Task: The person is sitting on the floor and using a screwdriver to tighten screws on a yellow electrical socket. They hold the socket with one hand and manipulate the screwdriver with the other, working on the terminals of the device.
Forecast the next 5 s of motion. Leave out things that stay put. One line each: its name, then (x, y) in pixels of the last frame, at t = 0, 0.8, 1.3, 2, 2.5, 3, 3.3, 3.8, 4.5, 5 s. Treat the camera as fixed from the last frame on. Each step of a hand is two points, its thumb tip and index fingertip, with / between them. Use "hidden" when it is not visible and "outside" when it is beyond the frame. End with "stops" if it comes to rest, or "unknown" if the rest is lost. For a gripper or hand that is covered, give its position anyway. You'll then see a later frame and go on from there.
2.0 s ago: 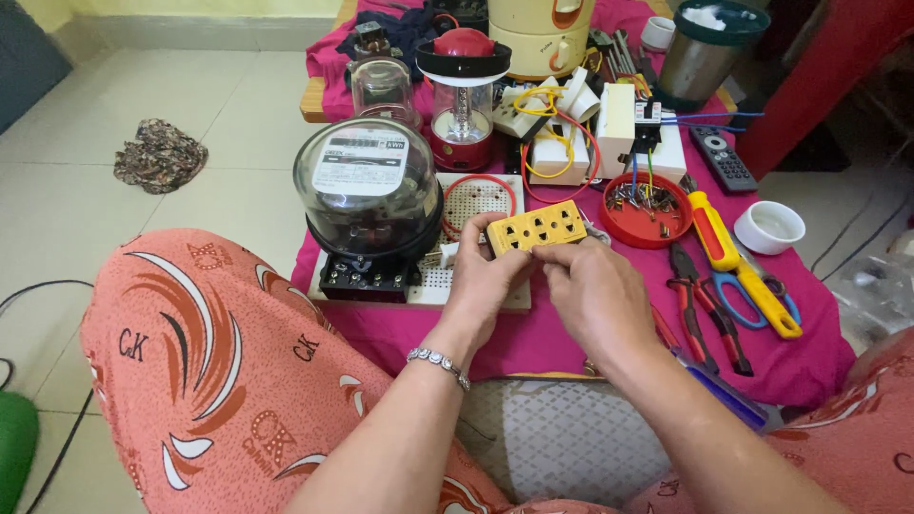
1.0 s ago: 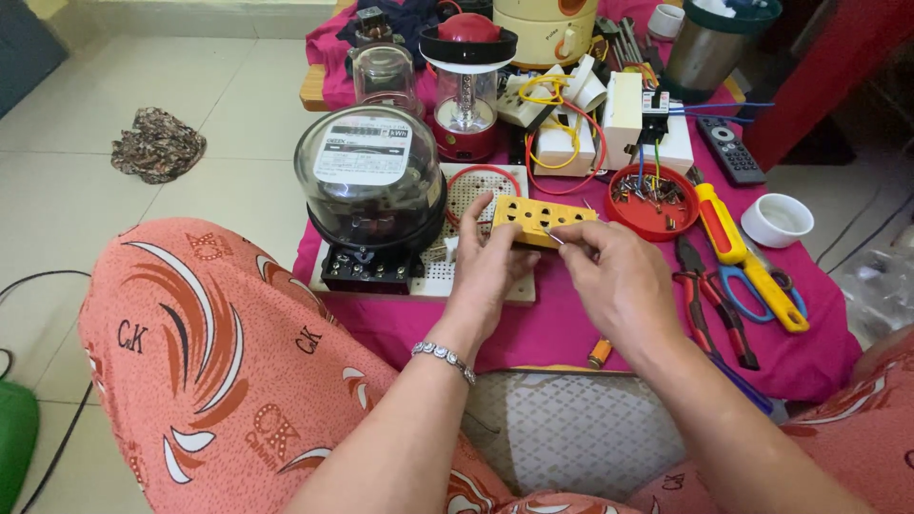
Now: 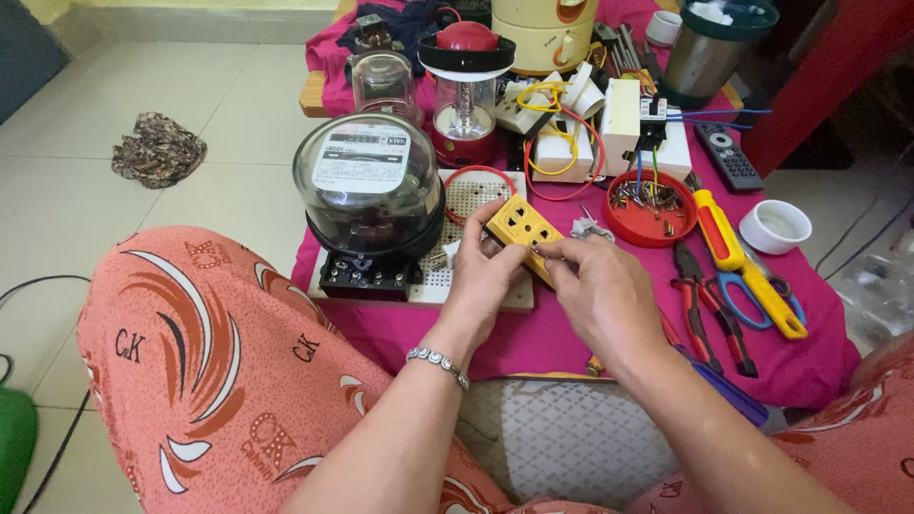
blue-handled screwdriver: (671, 347) (675, 345) (672, 346) (662, 347) (674, 346) (648, 349) (655, 352) (670, 344) stops

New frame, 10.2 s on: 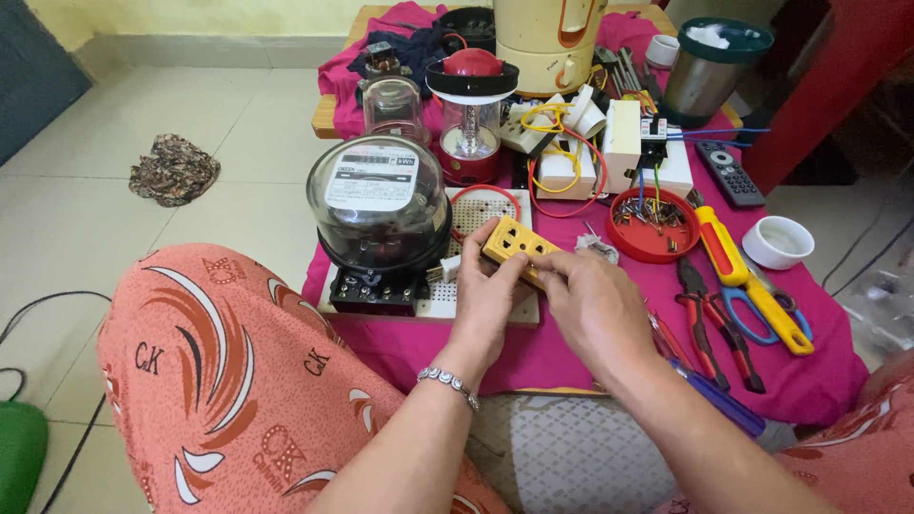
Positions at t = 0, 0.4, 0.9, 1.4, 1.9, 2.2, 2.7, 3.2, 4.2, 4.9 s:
blue-handled screwdriver: (667, 357) (668, 360) (670, 363) (669, 356) (668, 355) (671, 359) (645, 358) stops
left hand: (523, 252)/(494, 214) (523, 251)/(493, 217) (523, 253)/(492, 216) (522, 250)/(494, 214) (523, 252)/(494, 216) (522, 248)/(494, 213) (518, 247)/(484, 210) (536, 273)/(492, 213) stops
right hand: (548, 281)/(531, 273) (548, 281)/(532, 274) (547, 284)/(531, 281) (549, 280)/(531, 273) (547, 275)/(532, 271) (551, 284)/(538, 273) (568, 291)/(559, 273) (569, 302)/(549, 281) (561, 298)/(536, 278) (565, 293)/(540, 275)

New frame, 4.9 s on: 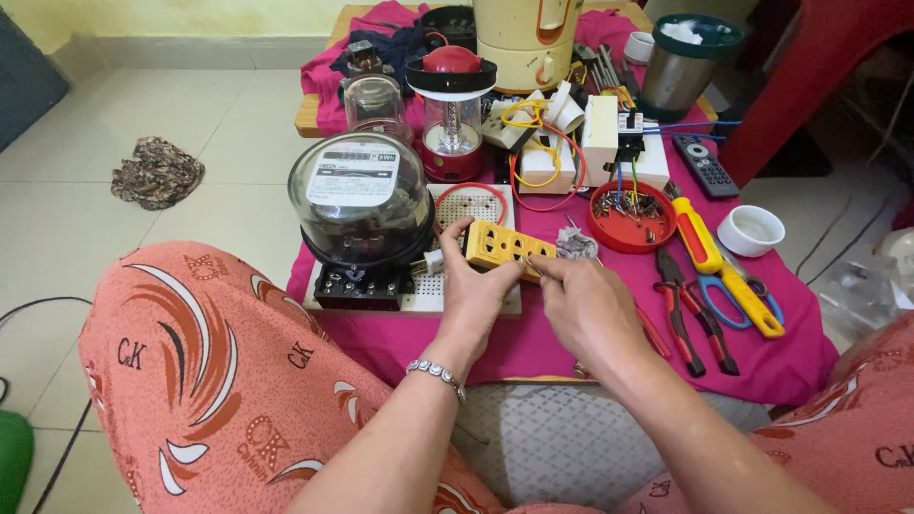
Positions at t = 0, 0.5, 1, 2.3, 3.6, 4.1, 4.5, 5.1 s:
blue-handled screwdriver: (626, 351) (625, 353) (626, 351) (656, 333) (660, 328) stops
right hand: (551, 285)/(528, 268) (552, 292)/(527, 276) (551, 293)/(529, 276) (556, 268)/(531, 252) (556, 264)/(530, 252) (558, 268)/(532, 253) stops

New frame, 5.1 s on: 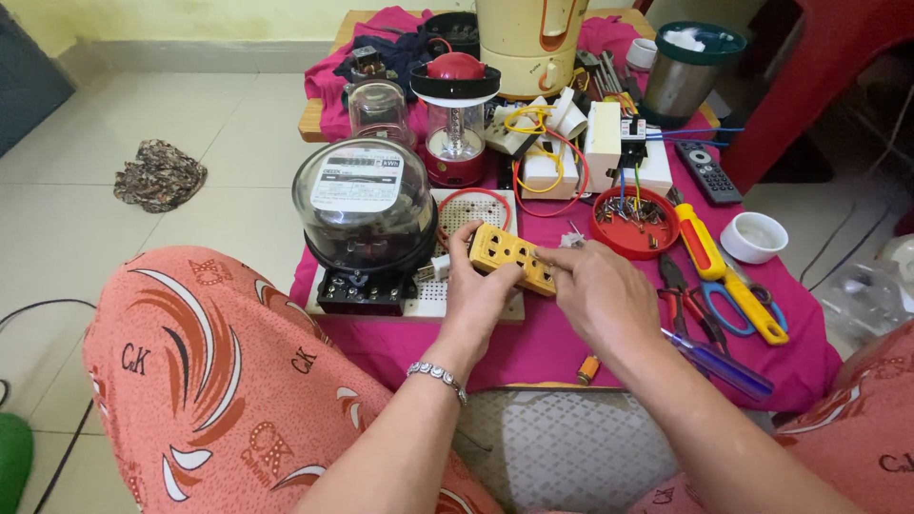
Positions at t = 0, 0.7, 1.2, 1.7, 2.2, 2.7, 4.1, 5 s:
blue-handled screwdriver: (667, 333) (637, 339) (628, 335) (624, 334) (621, 333) (617, 335) (621, 332) (624, 329)
left hand: (521, 276)/(481, 222) (526, 266)/(483, 229) (528, 265)/(499, 229) (534, 260)/(499, 236) (533, 272)/(502, 227) (529, 272)/(507, 240) stops
right hand: (562, 274)/(536, 259) (563, 272)/(554, 261) (553, 268)/(536, 250) (551, 267)/(536, 252) (551, 265)/(538, 255) stops

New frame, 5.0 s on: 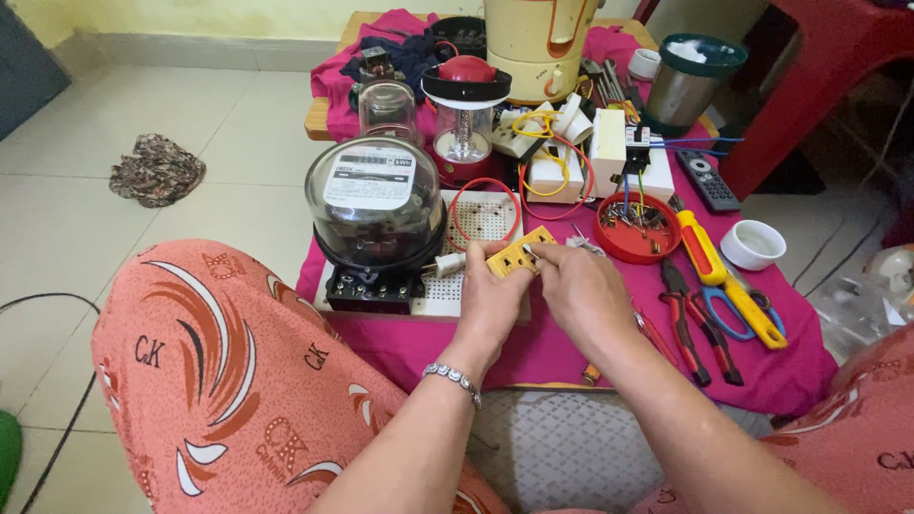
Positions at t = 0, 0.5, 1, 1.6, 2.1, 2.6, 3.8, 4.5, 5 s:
blue-handled screwdriver: (626, 336) (639, 337) (625, 337) (652, 340) (642, 339) (644, 338) (651, 340) (645, 347) (643, 347)

